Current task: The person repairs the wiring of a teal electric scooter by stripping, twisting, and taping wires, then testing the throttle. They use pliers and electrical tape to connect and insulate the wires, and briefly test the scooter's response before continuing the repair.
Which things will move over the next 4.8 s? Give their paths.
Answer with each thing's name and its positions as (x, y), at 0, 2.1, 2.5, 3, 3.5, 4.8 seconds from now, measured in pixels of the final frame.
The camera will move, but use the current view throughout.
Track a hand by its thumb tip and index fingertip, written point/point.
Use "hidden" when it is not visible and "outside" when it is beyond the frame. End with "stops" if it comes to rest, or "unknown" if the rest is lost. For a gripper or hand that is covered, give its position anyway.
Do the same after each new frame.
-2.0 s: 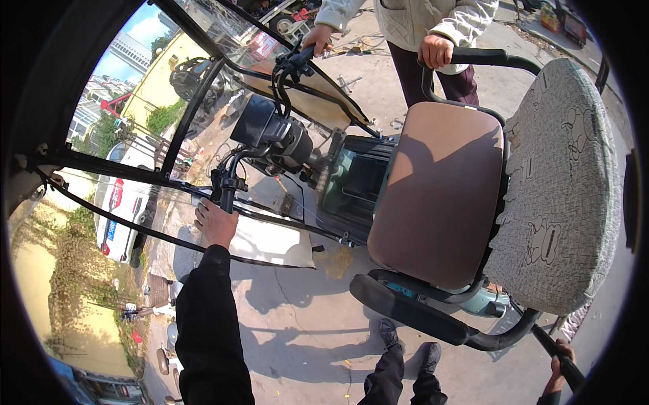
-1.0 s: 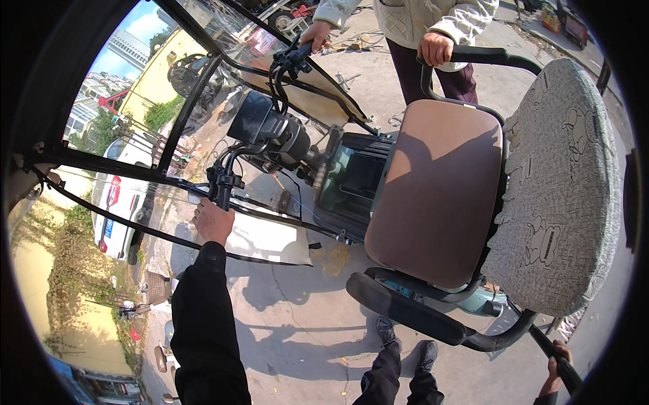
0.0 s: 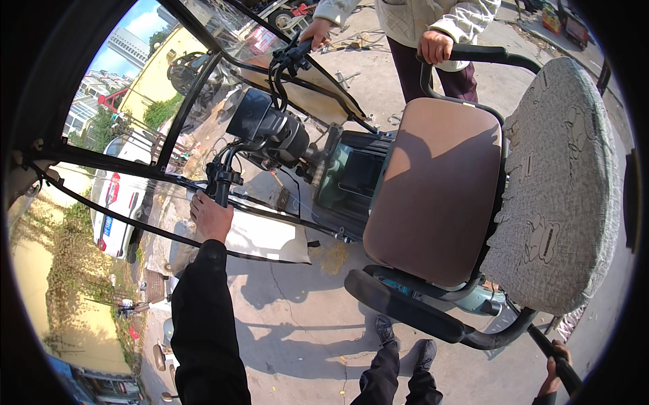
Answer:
small wooden folding stool: hidden hidden hidden (567, 320) (567, 320) (566, 298)
left hand: (224, 206)/(200, 193) (308, 63)/(307, 49) (319, 62)/(304, 42) (477, 341)/(473, 314) (469, 320)/(470, 298) (528, 364)/(528, 366)
right hand: (551, 361)/(556, 348) (543, 361)/(550, 353) (553, 373)/(558, 368) (561, 351)/(565, 341) (546, 334)/(549, 327) (569, 290)/(569, 287)

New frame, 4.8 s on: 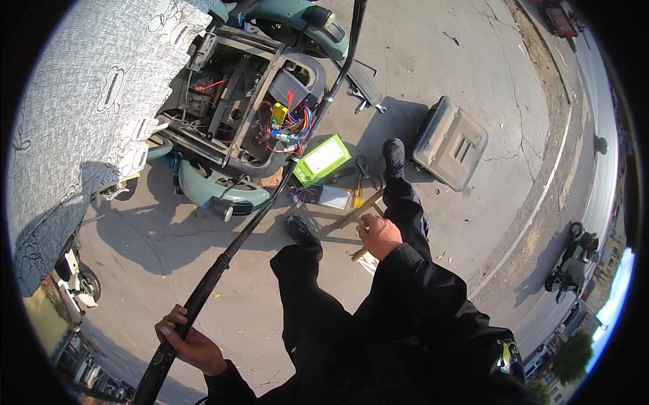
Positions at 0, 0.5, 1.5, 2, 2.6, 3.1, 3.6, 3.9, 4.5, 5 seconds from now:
roll of blue electrical tape: hidden hidden (384, 223) (310, 185) (286, 159) (290, 156) (291, 159) (294, 160) (310, 176) (313, 162)
small wooden folding stool: (363, 233) (369, 219) stops
left hand: (160, 327)/(176, 328) (202, 276)/(210, 275) (394, 238)/(382, 219) (314, 204)/(309, 184) (298, 166)/(285, 159) (301, 166)/(294, 158) (306, 165)/(296, 160) (309, 167)/(298, 161) (309, 189)/(311, 174) (311, 170)/(312, 163)
right hand: (360, 227)/(365, 222) (367, 164)/(366, 158) (385, 212)/(392, 208) (325, 180)/(316, 169) (305, 151)/(298, 148) (310, 149)/(306, 147) (307, 152)/(305, 148) (309, 148)/(309, 142) (330, 140)/(326, 144) (327, 163)/(318, 154)

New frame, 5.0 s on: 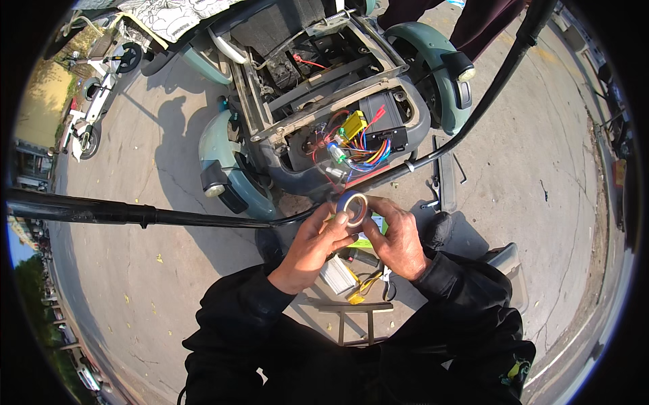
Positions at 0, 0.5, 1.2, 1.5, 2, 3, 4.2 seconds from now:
roll of blue electrical tape: (351, 208) (346, 205) (363, 230) (361, 224) hidden hidden (361, 223)
strip of blue tape: hidden hidden (494, 150) (484, 168) (436, 214) (333, 244) (337, 163)
left hand: (341, 214)/(349, 208) (354, 222)/(345, 206) (365, 241)/(363, 234) (361, 237)/(361, 230) (406, 232)/(408, 209) (327, 239)/(323, 240) (322, 134)/(325, 144)
right hand: (366, 223)/(364, 203) (369, 213)/(367, 202) (492, 156)/(486, 138) (485, 168)/(477, 157) (438, 209)/(425, 172) (332, 248)/(331, 248) (343, 167)/(342, 173)

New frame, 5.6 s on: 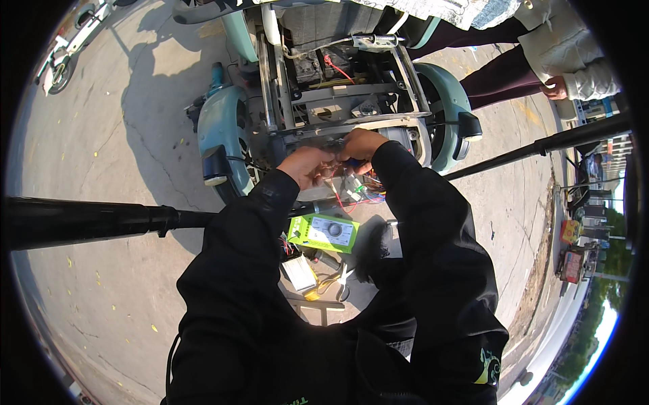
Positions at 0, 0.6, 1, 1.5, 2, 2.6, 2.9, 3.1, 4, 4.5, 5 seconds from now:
strip of blue tape: (350, 163) (344, 157) (347, 158) (343, 155) (339, 152) hidden hidden hidden (336, 156) (333, 147) (331, 143)
left hand: (333, 155)/(339, 160) (329, 157)/(328, 153) (333, 161)/(334, 158) (335, 153)/(336, 159) (333, 154)/(333, 160) (335, 159)/(330, 157) (331, 159)/(326, 157) (329, 160)/(328, 162) (329, 150)/(330, 156) stops
right hand: (341, 160)/(343, 158) (338, 157)/(343, 157) (339, 155)/(344, 158) (341, 153)/(346, 159) (346, 152)/(351, 154) (332, 142)/(341, 149) (330, 144)/(336, 150) (331, 151)/(332, 158) (342, 151)/(339, 146) (340, 150)/(337, 146) (336, 144)/(339, 137)

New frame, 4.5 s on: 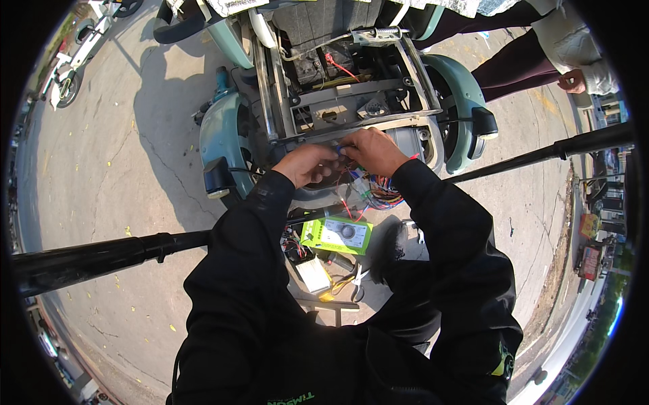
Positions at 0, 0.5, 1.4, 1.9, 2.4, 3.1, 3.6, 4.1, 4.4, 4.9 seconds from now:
right hand: (345, 155)/(343, 150) (342, 147)/(346, 139) (342, 158)/(341, 151) (341, 153)/(340, 147) (343, 153)/(340, 148) (340, 162)/(347, 154) (343, 159)/(347, 152) (340, 158)/(346, 153) (342, 152)/(347, 148) (441, 150)/(433, 142)

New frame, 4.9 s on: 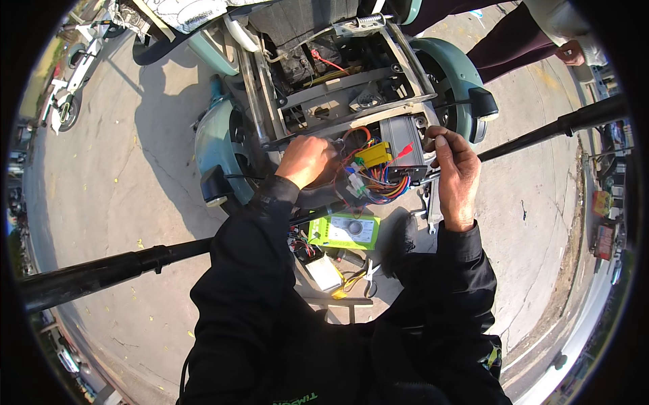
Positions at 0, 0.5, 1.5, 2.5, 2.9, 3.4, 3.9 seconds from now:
thin red and black wires with connectors: (339, 160) (336, 160) (340, 180) hidden hidden hidden hidden
left hand: (329, 155)/(328, 151) (337, 155)/(331, 157) (225, 275)/(202, 272) (263, 355)/(261, 347) (273, 361)/(268, 345) (231, 391)/(234, 390) (129, 256)/(134, 259)
right hand: (436, 137)/(428, 129) (436, 166)/(427, 158) (449, 173)/(436, 191) (340, 285)/(349, 279) (143, 306)/(143, 299) (243, 249)/(260, 241) (132, 192)/(141, 181)

